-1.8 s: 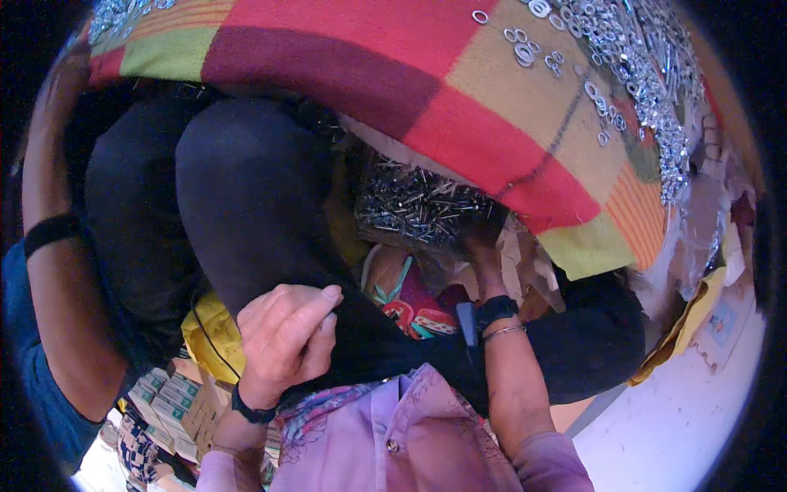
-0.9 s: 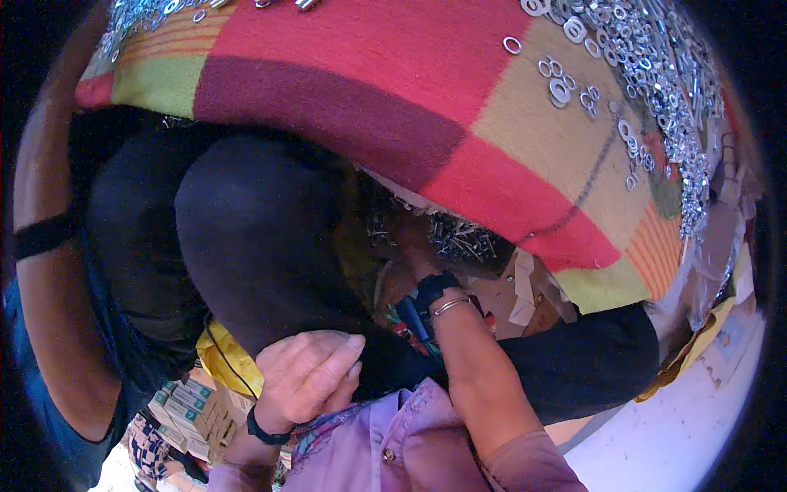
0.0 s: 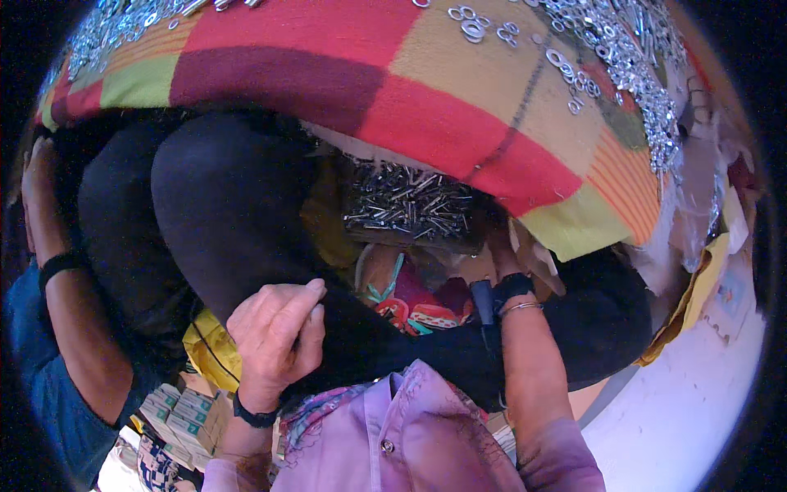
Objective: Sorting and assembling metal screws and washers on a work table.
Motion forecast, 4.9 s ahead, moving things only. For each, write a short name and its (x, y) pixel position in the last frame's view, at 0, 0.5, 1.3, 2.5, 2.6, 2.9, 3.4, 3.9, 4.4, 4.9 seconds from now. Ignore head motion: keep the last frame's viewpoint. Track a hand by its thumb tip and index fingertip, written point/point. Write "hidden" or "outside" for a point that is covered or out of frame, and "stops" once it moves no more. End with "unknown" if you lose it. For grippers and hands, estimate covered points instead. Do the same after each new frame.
small bunch of silver bolts: hidden hidden hidden (433, 293) (429, 301) (390, 349) (405, 364) (435, 322) (429, 318) (460, 310)
left hand: (311, 302)/(319, 283) (302, 299)/(316, 284) (310, 299)/(326, 280) (353, 330)/(353, 318) (357, 337)/(357, 323) (383, 349)/(395, 326) (406, 373)/(420, 334) (403, 353)/(404, 306) (408, 362)/(410, 307) (389, 344)/(395, 313)
right hand: (420, 233)/(427, 223) (427, 225)/(419, 225) (446, 209)/(432, 205) (432, 282)/(414, 275) (423, 288)/(407, 281) (369, 352)/(365, 342) (389, 349)/(382, 322) (443, 300)/(426, 288) (426, 310)/(404, 291) (439, 312)/(433, 289)

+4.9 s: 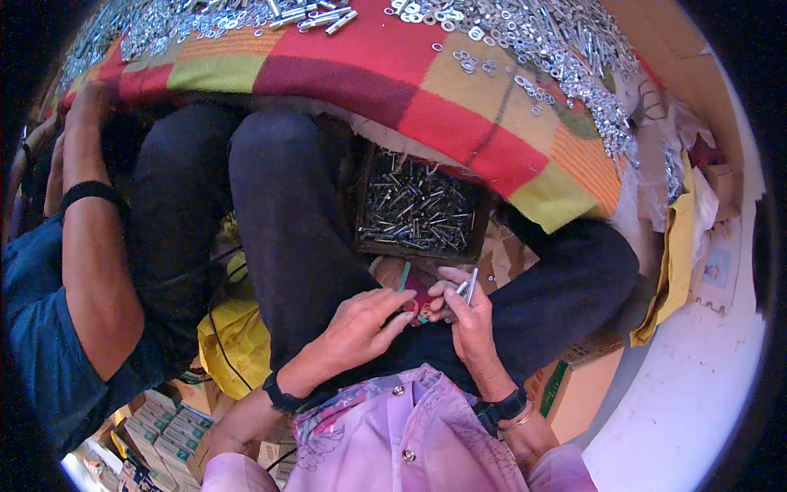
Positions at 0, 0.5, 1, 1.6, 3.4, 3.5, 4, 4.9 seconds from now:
small bunch of silver bolts: (467, 287) (461, 255) (497, 206) hidden hidden hidden (388, 222) (527, 107)
left hand: (408, 320)/(413, 288) (403, 321)/(405, 301) (403, 300)/(405, 282) (395, 296)/(395, 280) (407, 276)/(404, 258) (404, 279)/(401, 262) (358, 170)/(362, 157) (457, 113)/(457, 105)
right hand: (450, 289)/(442, 272) (437, 248)/(432, 253) (476, 196)/(475, 196) (420, 210)/(427, 195) (397, 169)/(403, 161) (404, 190)/(409, 180) (381, 200)/(371, 211) (520, 96)/(511, 104)

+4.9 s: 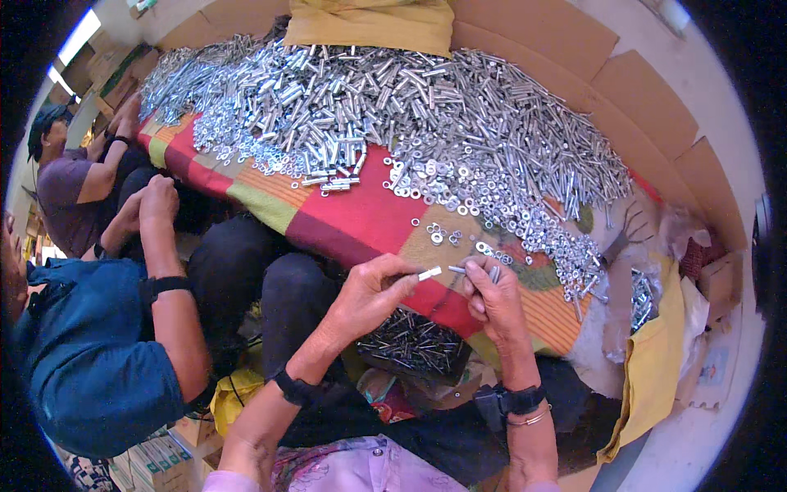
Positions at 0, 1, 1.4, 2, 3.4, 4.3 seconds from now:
small bunch of silver bolts: (477, 272) (485, 280) (476, 282) (467, 287) (492, 286) (498, 289)
left hand: (415, 281)/(420, 272) (433, 245)/(433, 231) (430, 244)/(428, 234) (427, 262)/(428, 255) (474, 259)/(477, 246) (485, 278)/(483, 272)
right hand: (471, 264)/(465, 270) (489, 266)/(477, 265) (477, 264)/(466, 264) (468, 270)/(457, 266) (496, 268)/(488, 270) (500, 271)/(488, 266)

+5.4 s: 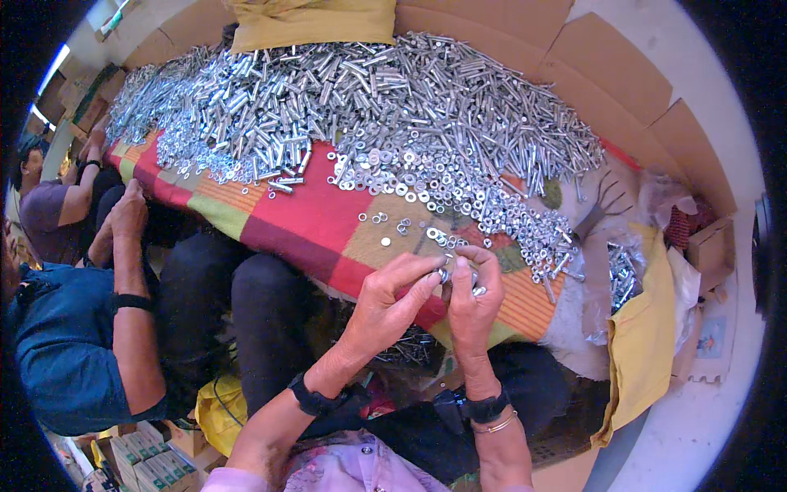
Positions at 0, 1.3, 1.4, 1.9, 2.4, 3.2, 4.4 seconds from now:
small bunch of silver bolts: (465, 282) (441, 284) (441, 287) (441, 311) (418, 339) (444, 298) (445, 295)
left hand: (433, 280)/(442, 261) (422, 290)/(435, 266) (420, 292)/(433, 270) (373, 298)/(377, 272) (345, 283)/(354, 274) (306, 191)/(304, 190) (401, 291)/(402, 291)
right hand: (461, 260)/(460, 254) (440, 268)/(438, 264) (434, 270)/(428, 271) (437, 291)/(425, 287) (403, 329)/(401, 321) (451, 276)/(428, 260) (426, 294)/(419, 295)

